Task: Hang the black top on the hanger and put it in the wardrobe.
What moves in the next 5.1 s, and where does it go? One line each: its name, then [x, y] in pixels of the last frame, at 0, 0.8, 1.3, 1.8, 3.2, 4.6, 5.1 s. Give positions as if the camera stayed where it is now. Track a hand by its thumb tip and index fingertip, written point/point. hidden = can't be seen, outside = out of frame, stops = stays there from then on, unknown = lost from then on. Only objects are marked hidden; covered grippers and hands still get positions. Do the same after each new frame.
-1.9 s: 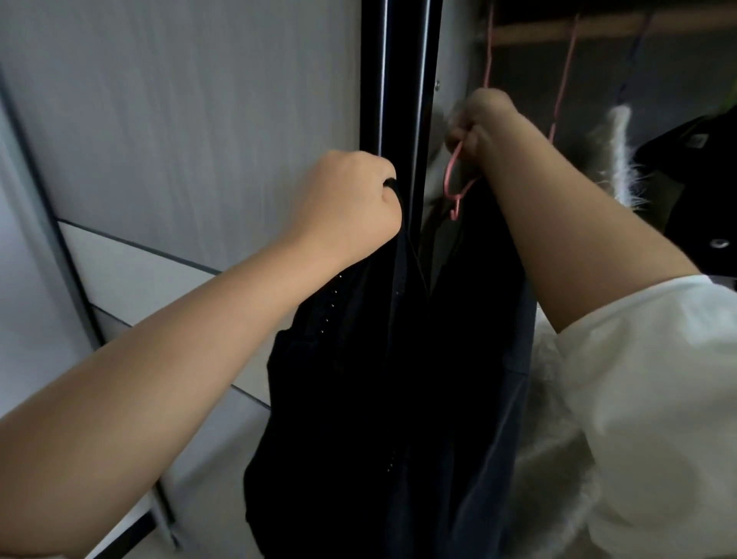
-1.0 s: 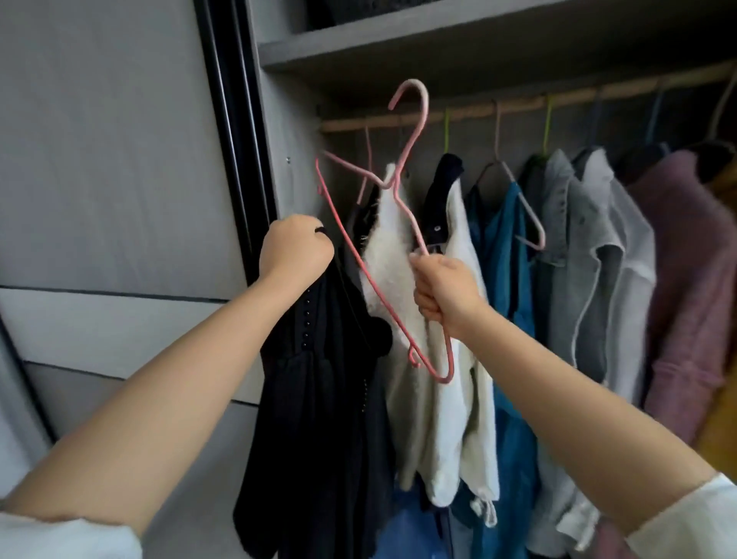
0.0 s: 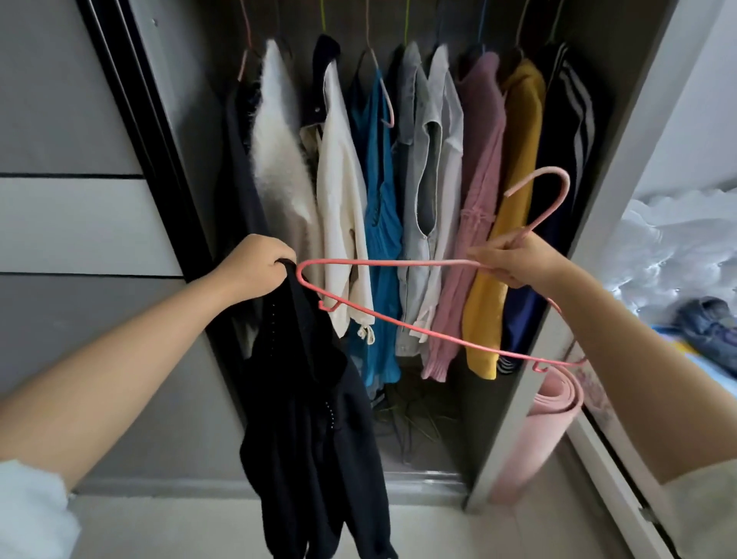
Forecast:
black long-sleeved top: [311, 415] [310, 409] [337, 417] [297, 424] [371, 438] [387, 418] [384, 389]
pink clothes hanger: [466, 294] [450, 308] [486, 289] [413, 331] [426, 284] [377, 269] [392, 267]
left hand: [273, 265]/[288, 272] [270, 262]/[285, 270] [292, 260]/[320, 273] [321, 293]/[339, 305] [383, 286]/[362, 300] [343, 301]/[360, 314] [354, 300]/[372, 313]
right hand: [467, 253]/[483, 276] [452, 270]/[466, 296] [501, 258]/[520, 275] [392, 305]/[417, 326] [455, 297]/[466, 284] [476, 332]/[495, 319] [503, 299]/[520, 278]

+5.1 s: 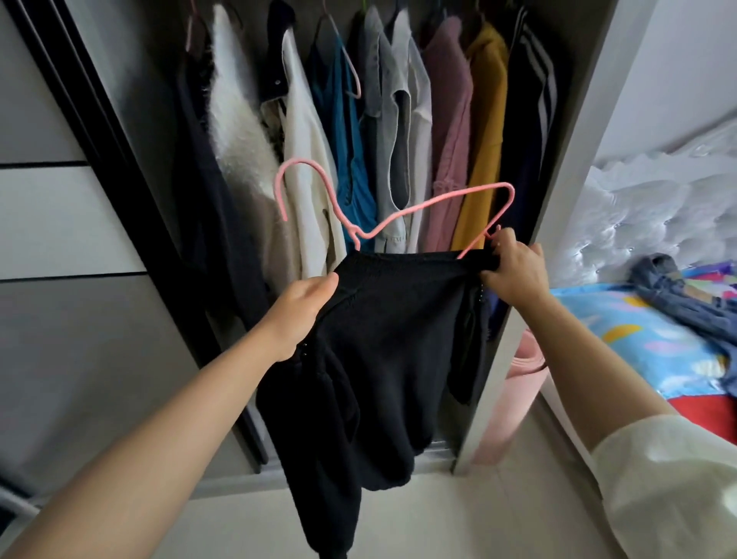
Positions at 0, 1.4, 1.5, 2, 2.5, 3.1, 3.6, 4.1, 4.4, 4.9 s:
black long-sleeved top: [374, 363] [351, 364] [345, 368] [337, 391] [339, 400] [338, 351] [359, 346] [356, 251] [217, 199] outside
pink clothes hanger: [374, 240] [332, 259] [323, 261] [279, 273] [348, 274] [351, 254] [355, 213] [319, 140] [150, 87] [25, 23]
left hand: [338, 277]/[357, 288] [301, 278]/[285, 315] [287, 277]/[279, 308] [255, 278]/[236, 312] [307, 276]/[282, 305] [305, 262]/[280, 290] [244, 267]/[206, 281] [192, 228]/[171, 200] [127, 157]/[102, 133] [27, 32]/[32, 13]
right hand: [482, 265]/[497, 243] [482, 268]/[482, 245] [477, 273]/[473, 250] [434, 267]/[471, 294] [369, 266]/[392, 277] [408, 272]/[432, 278] [420, 259]/[436, 261] [352, 197]/[349, 212] [230, 140]/[224, 155] [138, 71]/[129, 71]

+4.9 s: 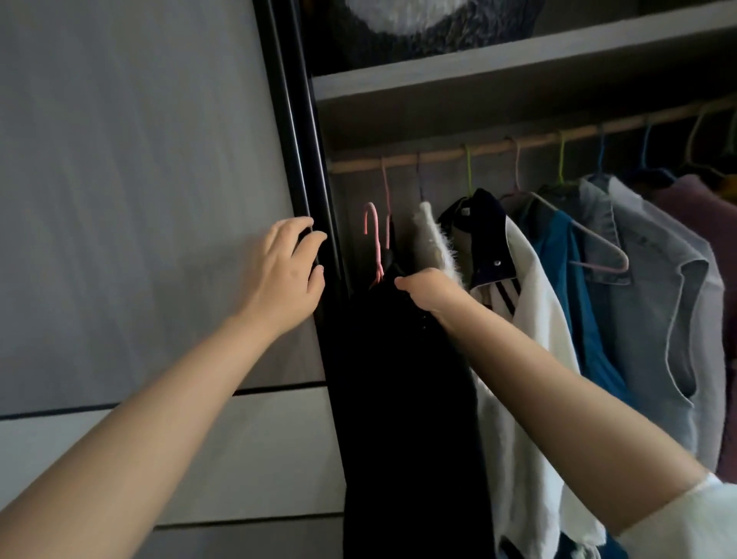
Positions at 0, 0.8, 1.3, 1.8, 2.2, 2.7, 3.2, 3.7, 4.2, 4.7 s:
black long-sleeved top: [415, 426] [361, 317] [362, 333] [340, 402] [340, 402] [340, 402] [340, 402] [340, 402] hidden hidden
pink clothes hanger: [378, 271] [346, 186] [345, 205] hidden hidden hidden [351, 203] hidden hidden hidden
gray sliding wardrobe door with white band (outer panel): [184, 455] [184, 455] [184, 455] [184, 455] [184, 455] [184, 455] [184, 455] [184, 455] [184, 455] [145, 462]
gray sliding wardrobe door with white band (inner panel): hidden hidden hidden hidden hidden [343, 430] [355, 409] [377, 417] [444, 418] [512, 413]
left hand: [317, 265]/[315, 244] [304, 220]/[307, 183] [304, 225]/[305, 188] [298, 323]/[302, 283] [285, 371]/[292, 334] [281, 392]/[290, 357] [308, 382]/[319, 357] [338, 371]/[310, 342] [365, 355]/[307, 348] [266, 399]/[274, 375]
right hand: [397, 280]/[406, 286] [355, 199]/[355, 206] [353, 222]/[359, 235] [435, 334]/[429, 326] [380, 358]/[373, 350] [344, 335]/[348, 333] [345, 335]/[350, 334] [377, 326]/[383, 326] [513, 315]/[505, 321] [358, 390]/[359, 365]

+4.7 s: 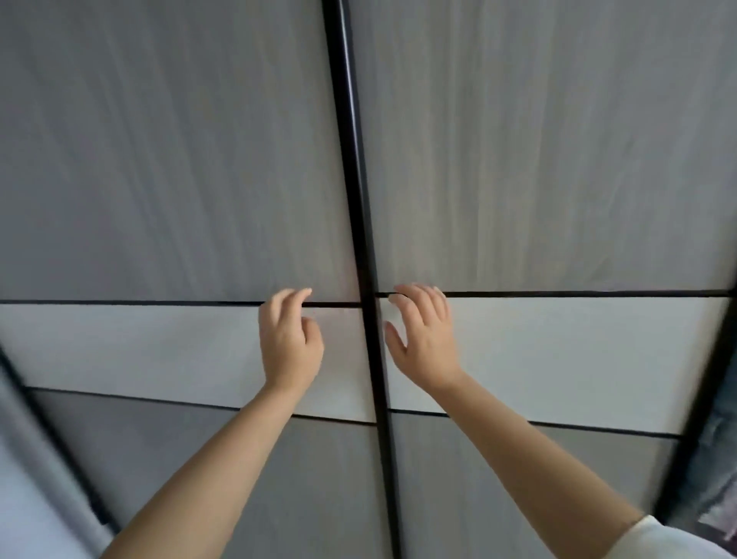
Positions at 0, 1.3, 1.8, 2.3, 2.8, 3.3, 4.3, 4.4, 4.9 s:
gray sliding wardrobe door with white band (outer panel): [190, 352] [258, 356] [373, 360] [452, 370] [427, 356] [396, 356] [398, 350] [404, 351] [426, 347]
gray sliding wardrobe door with white band (inner panel): [553, 357] [602, 360] [602, 360] [401, 351] [267, 344] [279, 343] [285, 344] [292, 348] [339, 333]
left hand: [300, 314]/[308, 294] [332, 316]/[332, 285] [408, 303]/[413, 272] [279, 338]/[268, 306] [226, 317]/[202, 303] [228, 303]/[230, 292] [225, 313]/[243, 294] [231, 314]/[257, 294] [283, 325]/[304, 288]
right hand: [389, 317]/[393, 293] [468, 307]/[452, 318] [650, 358]/[627, 333] [406, 382]/[398, 372] [318, 349]/[308, 337] [316, 346]/[312, 325] [282, 350]/[334, 341] [278, 353]/[342, 349] [296, 335]/[346, 322]

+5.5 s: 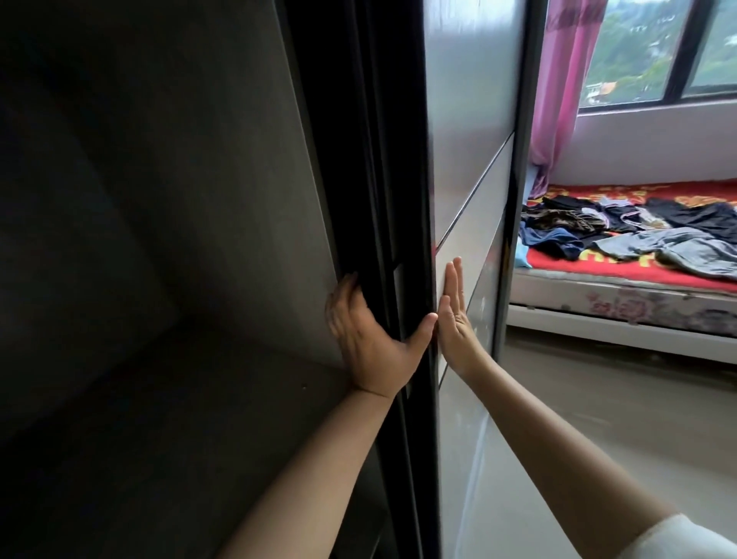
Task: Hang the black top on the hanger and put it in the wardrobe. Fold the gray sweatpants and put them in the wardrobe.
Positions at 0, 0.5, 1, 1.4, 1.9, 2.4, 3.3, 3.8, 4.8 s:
gray sliding wardrobe door with white band (inner panel): [394, 305] [383, 322] [390, 331] hidden hidden hidden hidden hidden hidden
gray drawstring sweatpants: [679, 248] [679, 248] [679, 248] [679, 248] [679, 248] [679, 248] [679, 248] [679, 248] [698, 233]
left hand: [428, 306]/[364, 275] [421, 297]/[362, 291] [508, 423]/[495, 406] [627, 357]/[609, 352] [635, 250]/[620, 252] [634, 207]/[622, 209] [628, 210]/[624, 214] [688, 239]/[681, 242] [711, 225]/[713, 230]
right hand: [434, 286]/[446, 262] [442, 321]/[440, 275] [613, 401]/[589, 372] [731, 343]/[707, 333] [715, 261]/[699, 259] [713, 219]/[704, 218] [712, 221]/[705, 226] outside outside

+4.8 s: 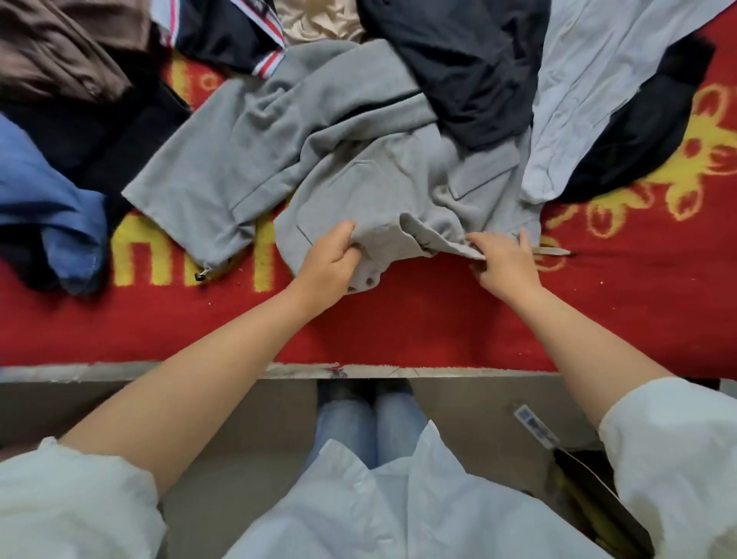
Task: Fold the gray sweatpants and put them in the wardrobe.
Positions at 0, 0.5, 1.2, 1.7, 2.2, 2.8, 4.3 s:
gray drawstring sweatpants: [363, 184] [324, 191] [287, 180] [119, 86] [21, 165] [243, 163] hidden
left hand: [361, 246]/[373, 246] [209, 201]/[170, 205] unknown
right hand: [476, 260]/[468, 238] [528, 239]/[502, 218] unknown

